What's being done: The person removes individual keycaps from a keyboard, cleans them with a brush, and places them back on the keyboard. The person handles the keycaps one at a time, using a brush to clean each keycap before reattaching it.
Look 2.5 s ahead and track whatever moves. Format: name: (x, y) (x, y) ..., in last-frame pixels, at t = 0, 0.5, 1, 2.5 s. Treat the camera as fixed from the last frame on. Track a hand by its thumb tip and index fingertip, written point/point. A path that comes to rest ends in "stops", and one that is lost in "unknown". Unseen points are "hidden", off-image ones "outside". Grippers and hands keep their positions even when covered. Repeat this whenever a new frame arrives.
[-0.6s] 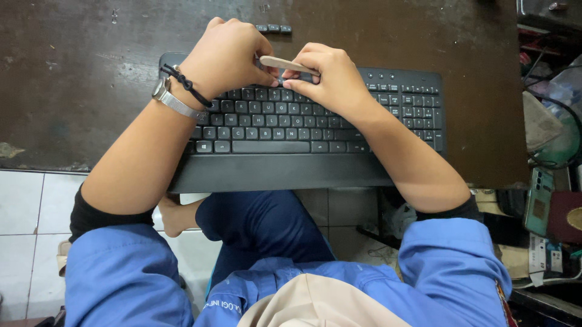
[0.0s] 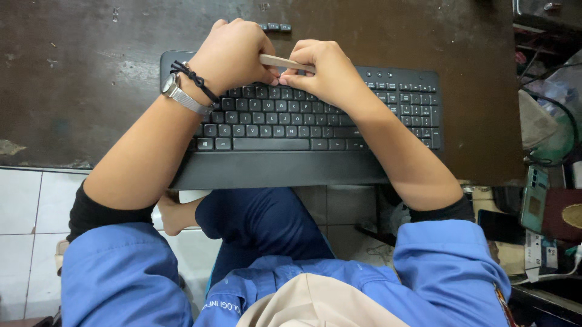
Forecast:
wooden-handled brush: (287, 64) (287, 65) (361, 17) (384, 39)
black keycap: (286, 28) (286, 28) (283, 31) (311, 33)
left hand: (273, 80)/(267, 71) (273, 76)/(261, 71) (286, 31)/(280, 13) (317, 38)/(319, 24)
right hand: (282, 79)/(294, 82) (283, 80)/(290, 78) (343, 1)/(328, 17) (343, 25)/(352, 27)

